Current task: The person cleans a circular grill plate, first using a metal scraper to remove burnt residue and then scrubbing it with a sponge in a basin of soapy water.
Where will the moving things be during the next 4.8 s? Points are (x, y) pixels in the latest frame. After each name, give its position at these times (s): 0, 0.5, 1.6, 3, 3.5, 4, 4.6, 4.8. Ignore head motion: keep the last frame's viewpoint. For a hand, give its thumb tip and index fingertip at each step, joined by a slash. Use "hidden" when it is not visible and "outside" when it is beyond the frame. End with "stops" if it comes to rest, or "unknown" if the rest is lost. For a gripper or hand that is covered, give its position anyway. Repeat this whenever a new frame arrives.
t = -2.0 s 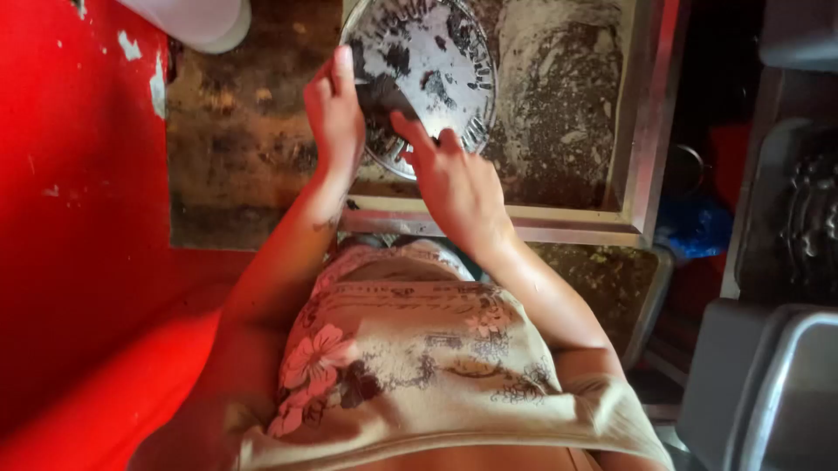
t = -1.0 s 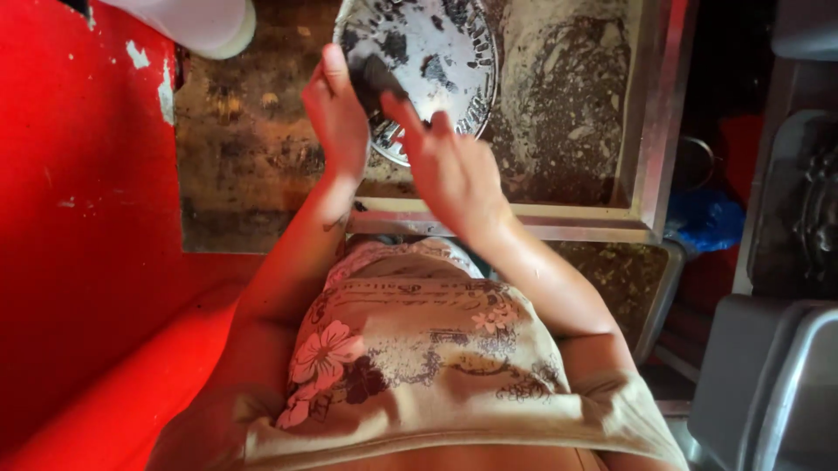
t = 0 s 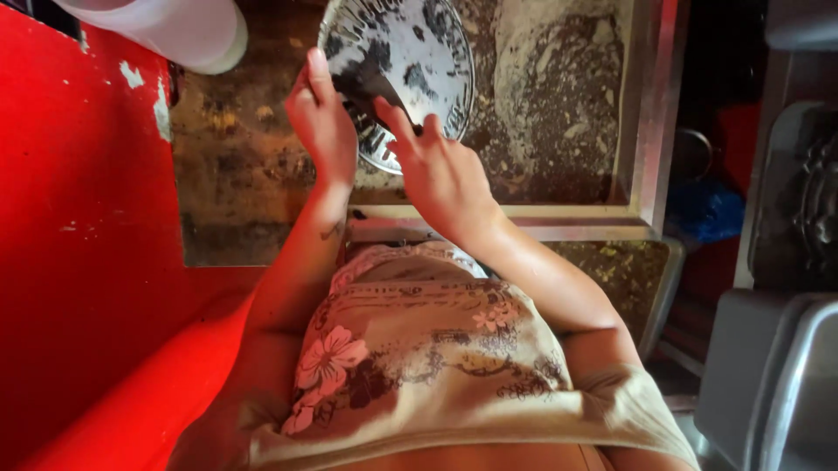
round slotted metal grill plate: (398, 73) (400, 86) (382, 54) (385, 67) (389, 65) (395, 53) (405, 59) (403, 50)
metal scraper with black and yellow handle: (382, 102) (378, 74) (389, 64) (502, 53) (487, 43) (491, 18) (525, 29) (528, 25)
left hand: (312, 56)/(338, 64) (324, 65)/(342, 68) (311, 67)/(324, 70) (326, 37)/(318, 29) (322, 37)/(319, 21) (311, 13)/(315, 27) (352, 64)/(338, 49) (341, 49)/(328, 29)
right hand: (394, 148)/(384, 98) (391, 106)/(380, 61) (409, 105)/(397, 50) (462, 81)/(471, 56) (481, 68)/outside (483, 50)/outside (489, 50)/(496, 48) (489, 50)/(497, 48)

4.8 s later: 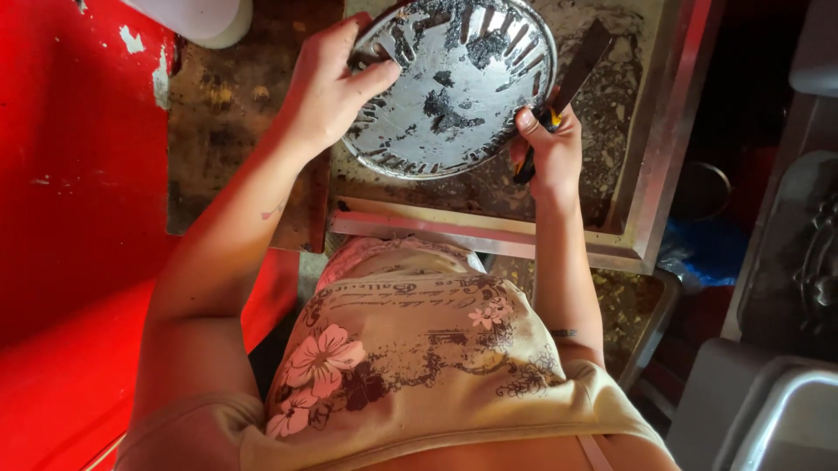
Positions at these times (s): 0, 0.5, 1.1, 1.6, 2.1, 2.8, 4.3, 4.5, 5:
round slotted metal grill plate: (448, 85) (453, 85) (456, 88) (465, 85) (459, 84) (446, 78) (448, 74) (453, 72) (472, 71)
metal scraper with black and yellow handle: (559, 99) (564, 104) (562, 112) (551, 128) (543, 121) (506, 103) (455, 95) (487, 70) (532, 116)
left hand: (396, 67)/(389, 46) (414, 72)/(407, 48) (422, 57)/(410, 21) (417, 72)/(412, 51) (400, 35)/(405, 30) (391, 43)/(380, 49) (424, 49)/(405, 49) (422, 36)/(404, 36) (426, 28)/(414, 36)
right hand: (521, 109)/(527, 110) (524, 111)/(533, 109) (527, 116)/(536, 116) (525, 125)/(524, 135) (516, 123)/(519, 133) (496, 121)/(526, 95) (481, 118)/(471, 95) (475, 87)/(482, 90) (509, 112)/(514, 103)

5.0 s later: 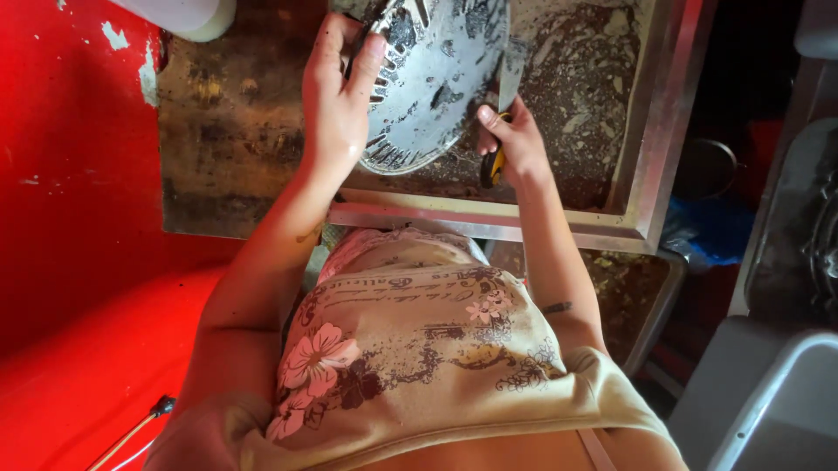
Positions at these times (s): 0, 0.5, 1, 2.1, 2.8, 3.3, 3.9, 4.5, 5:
round slotted metal grill plate: (429, 76) (436, 84) (439, 85) (421, 96) (414, 101) (409, 113) (413, 109) (413, 119) (417, 113)
metal scraper with black and yellow handle: (503, 110) (519, 117) (519, 119) (502, 94) (504, 86) (482, 75) (482, 73) (478, 83) (479, 81)
left hand: (380, 38)/(370, 45) (371, 71)/(364, 38) (378, 72)/(381, 61) (378, 70)/(364, 69) (370, 65)/(360, 67) (374, 79)/(367, 85) (376, 77)/(371, 90) (382, 86)/(377, 101) (384, 82)/(373, 93)
right hand: (479, 108)/(485, 98) (491, 117)/(501, 112) (491, 119)/(502, 113) (514, 77)/(516, 78) (514, 69)/(515, 86) (490, 56)/(512, 73) (492, 56)/(506, 68) (485, 65)/(504, 80) (489, 57)/(501, 72)

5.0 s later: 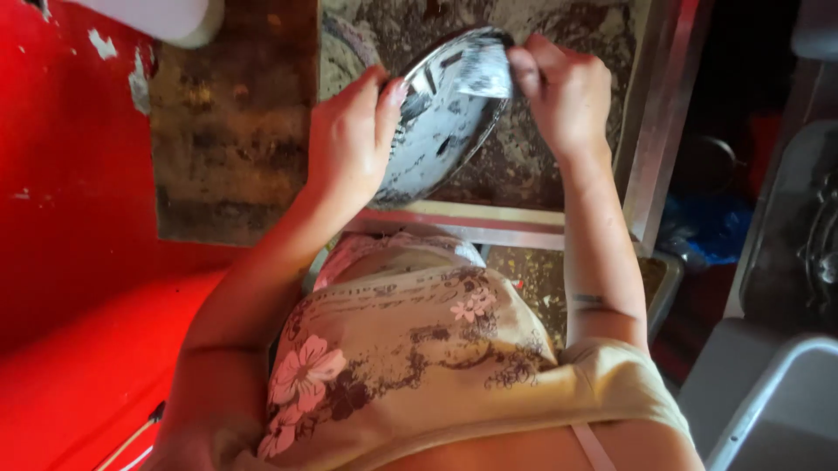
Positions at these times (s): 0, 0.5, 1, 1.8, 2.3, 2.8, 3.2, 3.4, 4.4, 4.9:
round slotted metal grill plate: (439, 118) (393, 84) (332, 84) (376, 70) (365, 111) (360, 136) (360, 103) (359, 103) (366, 93) (361, 91)
metal scraper with black and yellow handle: (500, 73) (584, 87) outside hidden hidden hidden hidden hidden hidden hidden
left hand: (402, 85)/(389, 97) (310, 52)/(314, 69) (256, 67)/(269, 83) (337, 57)/(332, 55) (344, 87)/(351, 81) (343, 93)/(340, 80) (330, 66)/(332, 85) (348, 87)/(348, 74) (346, 90)/(346, 80) (354, 86)/(349, 74)
right hand: (512, 47)/(524, 63) (569, 54)/(576, 62) outside (499, 19)/(469, 21) (380, 76)/(389, 72) (370, 96)/(350, 83) (465, 106)/(449, 90) (407, 84)/(376, 75) (403, 114)/(385, 102) (387, 105)/(365, 90)

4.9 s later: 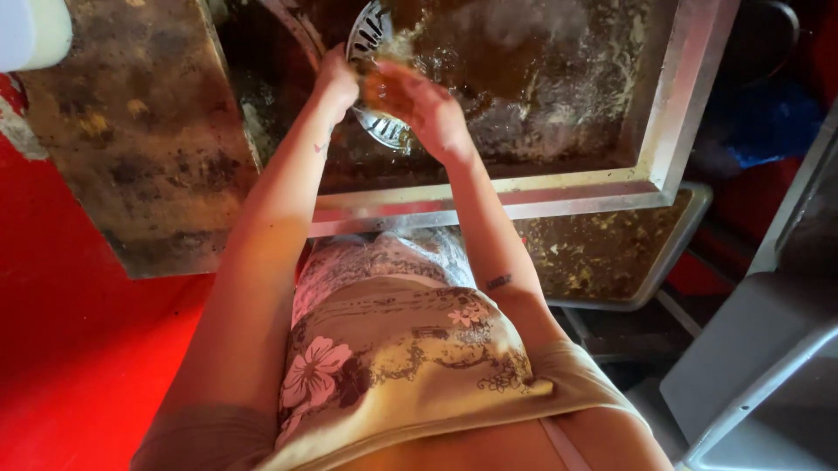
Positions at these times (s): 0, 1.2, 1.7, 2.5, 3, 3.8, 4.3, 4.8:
round slotted metal grill plate: (382, 76) (371, 94) (391, 95) (329, 50) (271, 79) (254, 72) (258, 53) (261, 64)
dark scouring sponge: hidden hidden hidden hidden outside (348, 32) (273, 92) (276, 2)
left hand: (376, 71)/(370, 59) (352, 59)/(347, 69) (380, 79)/(365, 77) (240, 72)/(264, 85) (171, 78)/(170, 80) (202, 64)/(153, 22) (205, 53)/(147, 11) (210, 67)/(152, 21)
right hand: (415, 87)/(392, 73) (417, 86)/(404, 75) (453, 61)/(460, 43) outside outside outside (268, 83)/(265, 71) (259, 6)/outside

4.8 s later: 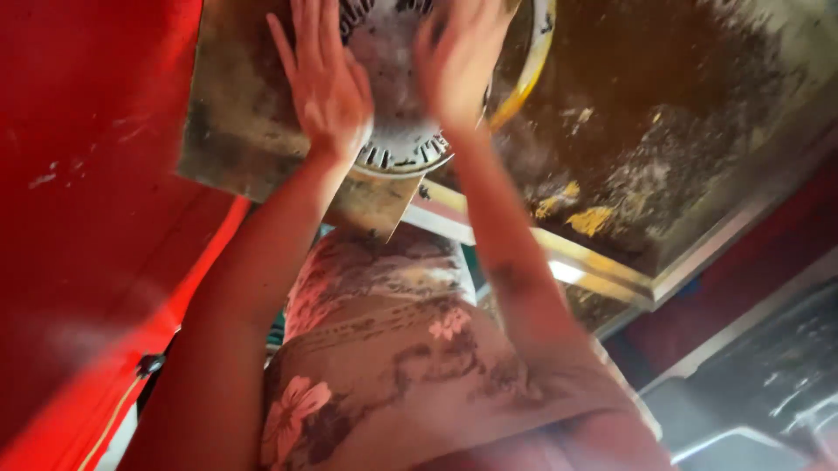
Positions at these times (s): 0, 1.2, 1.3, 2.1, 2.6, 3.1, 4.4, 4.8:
dark scouring sponge: (443, 31) (429, 17) (386, 122) (453, 12) (390, 110) hidden hidden hidden
left hand: (349, 55)/outside (340, 65)/(323, 1) (343, 58)/outside (343, 69)/outside (346, 47)/outside (359, 52)/outside (349, 57)/(338, 4) (352, 60)/(342, 8)
right hand: (423, 25)/(442, 15) (416, 45)/(437, 14) (392, 86)/(410, 48) (434, 22)/outside (398, 77)/(408, 43) (431, 7)/outside outside (406, 52)/(427, 21)

